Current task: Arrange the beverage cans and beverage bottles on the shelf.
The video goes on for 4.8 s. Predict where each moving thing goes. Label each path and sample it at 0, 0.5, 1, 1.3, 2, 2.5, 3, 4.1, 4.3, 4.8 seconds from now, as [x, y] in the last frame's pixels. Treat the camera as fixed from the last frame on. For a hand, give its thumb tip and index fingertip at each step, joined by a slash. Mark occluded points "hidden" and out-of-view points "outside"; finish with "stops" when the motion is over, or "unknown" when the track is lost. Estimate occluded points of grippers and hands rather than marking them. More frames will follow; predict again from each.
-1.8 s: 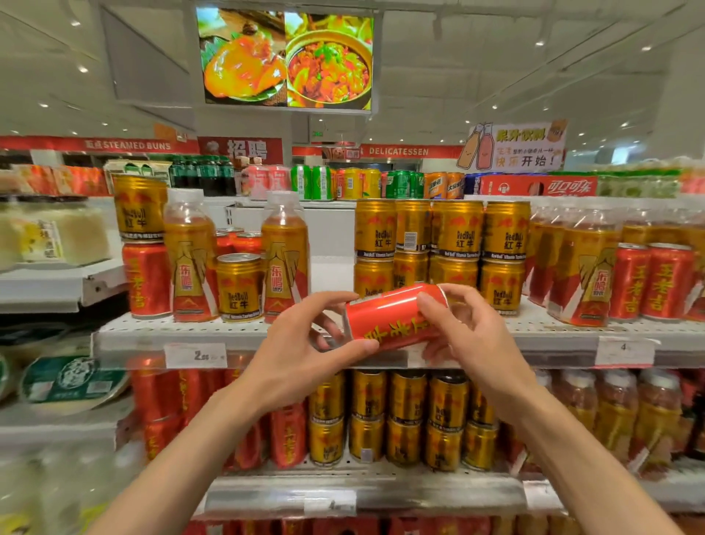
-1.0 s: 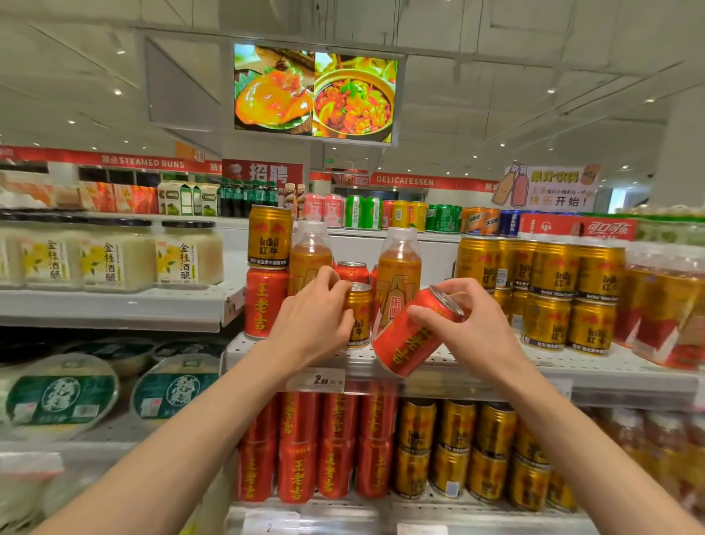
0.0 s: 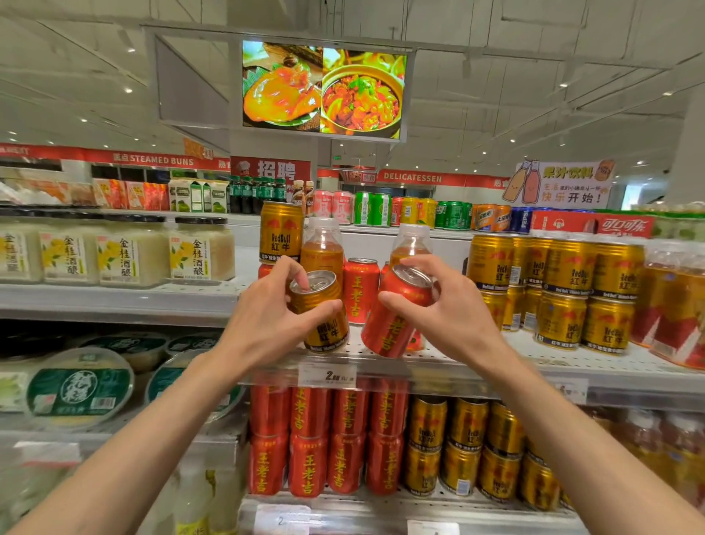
red herbal tea can: [397, 311] [363, 303] stops
gold Red Bull can: [319, 311] [292, 321] [315, 324] [378, 344] [573, 324] [548, 327] [536, 321] [524, 315] stops
left hand: [337, 302]/[303, 290] [307, 306]/[277, 296] [315, 300]/[290, 305] [374, 321]/[351, 324] [596, 298]/[565, 302] [583, 313]/[556, 298] [516, 311]/[490, 290] [516, 311]/[477, 276] [515, 312]/[479, 276] [502, 332]/[488, 315]
right hand: [382, 293]/[400, 259] [351, 299]/[361, 261] [363, 336]/[367, 297] [399, 374]/[401, 332] [609, 355]/[597, 320] [568, 350]/[563, 329] [549, 341]/[563, 296] [528, 327]/[546, 278] [535, 335]/[552, 280] [558, 355]/[549, 342]

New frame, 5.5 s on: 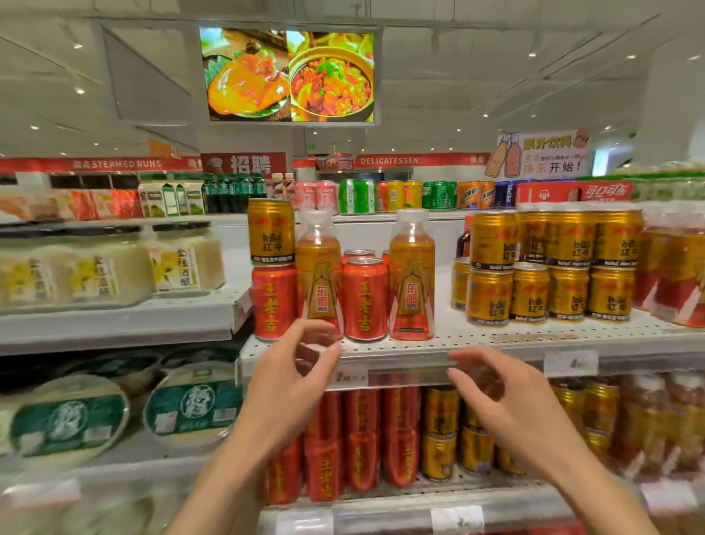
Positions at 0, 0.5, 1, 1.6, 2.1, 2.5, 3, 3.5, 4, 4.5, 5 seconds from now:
gold Red Bull can: [272, 231] [272, 231] [272, 232] [291, 203] [453, 297] [572, 288] [547, 237] [530, 240] stops
left hand: [340, 343]/[340, 333] [258, 247]/[233, 207] [281, 255]/[252, 220] [287, 236]/[267, 191] [453, 333]/[434, 287] [585, 320]/[559, 274] [524, 268]/[483, 236] [515, 268]/[481, 237] [514, 270]/[477, 237] [510, 280]/[485, 244] [430, 321]/[426, 297]
right hand: [449, 375]/[445, 360] [308, 218]/[306, 214] [264, 217]/[276, 197] [296, 189]/[317, 179] [482, 284]/[493, 278] [600, 278]/[620, 263] [551, 228]/[573, 209] [537, 233]/[543, 204] [538, 240]/[543, 204] [549, 273]/[551, 230] [507, 319]/[503, 315]

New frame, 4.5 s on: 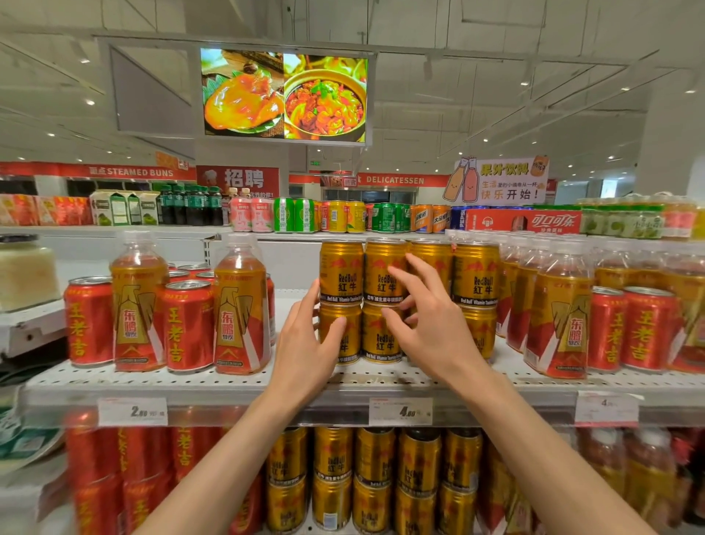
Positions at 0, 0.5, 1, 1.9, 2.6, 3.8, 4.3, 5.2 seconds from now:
amber energy drink bottle: [241, 304] [241, 304] [241, 304] [383, 361] outside outside outside [700, 310]
red herbal tea can: [649, 328] [649, 328] [649, 328] [649, 328] [649, 328] [649, 328] [674, 332] [637, 343]
left hand: [344, 314]/[325, 273] [233, 355]/[229, 328] [202, 354]/[206, 321] [335, 411]/[325, 345] outside/[694, 379] outside/[654, 279] outside/[704, 310] [700, 314]/[652, 305]
right hand: [383, 309]/[391, 262] [319, 358]/[319, 353] [197, 252]/[248, 213] [444, 323]/[449, 327] outside outside outside [674, 287]/[677, 236]

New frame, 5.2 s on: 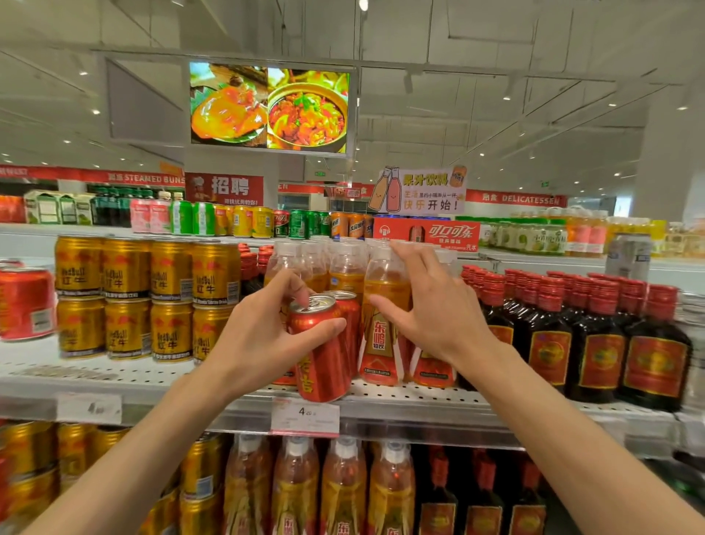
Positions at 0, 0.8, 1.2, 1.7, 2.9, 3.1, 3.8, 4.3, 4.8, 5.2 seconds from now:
red herbal tea can: [319, 349] [358, 380] [335, 422] [70, 440] outside outside outside outside outside outside
left hand: [341, 319]/[303, 308] [367, 331]/[332, 339] [315, 377]/[289, 391] [7, 398]/outside outside outside outside outside outside outside
right hand: [370, 292]/[394, 241] [394, 401]/[393, 352] [340, 480]/[353, 408] [8, 501]/[58, 425] outside outside outside outside outside outside

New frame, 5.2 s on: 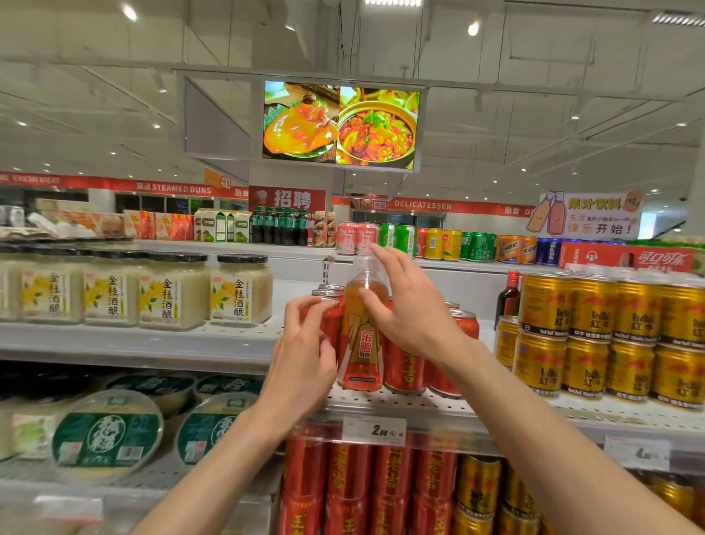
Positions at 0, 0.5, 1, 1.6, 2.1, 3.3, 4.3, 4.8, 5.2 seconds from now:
amber energy drink bottle: [363, 324] [369, 325] [400, 351] [624, 477] outside outside outside outside outside
left hand: [324, 336]/[336, 300] [348, 366]/[348, 310] [387, 415]/[365, 334] outside/[605, 443] outside outside outside outside outside
right hand: [359, 287]/[368, 242] [357, 282]/[369, 245] [456, 296]/[453, 277] outside outside outside outside outside outside

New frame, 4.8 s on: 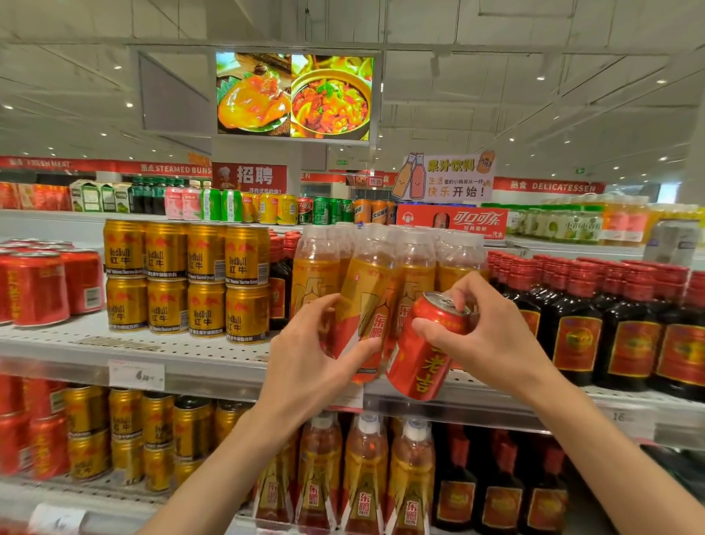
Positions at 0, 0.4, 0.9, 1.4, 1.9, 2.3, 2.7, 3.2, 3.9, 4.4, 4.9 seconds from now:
red herbal tea can: [427, 346] [439, 349] [432, 349] [422, 350] [421, 355] [425, 380] [372, 392] [103, 389] [17, 303] outside outside
left hand: [380, 337]/[340, 288] [382, 334]/[341, 292] [367, 334]/[348, 274] [324, 325]/[294, 279] [325, 333]/[306, 291] [403, 409]/[389, 365] [331, 418]/[327, 369] outside/[17, 371] outside outside outside
right hand: [418, 326]/[460, 312] [433, 326]/[474, 315] [426, 324]/[467, 315] [416, 323]/[455, 315] [421, 324]/[458, 323] [443, 348]/[466, 356] [385, 361]/[402, 348] [70, 363]/[123, 354] outside/[36, 275] outside outside

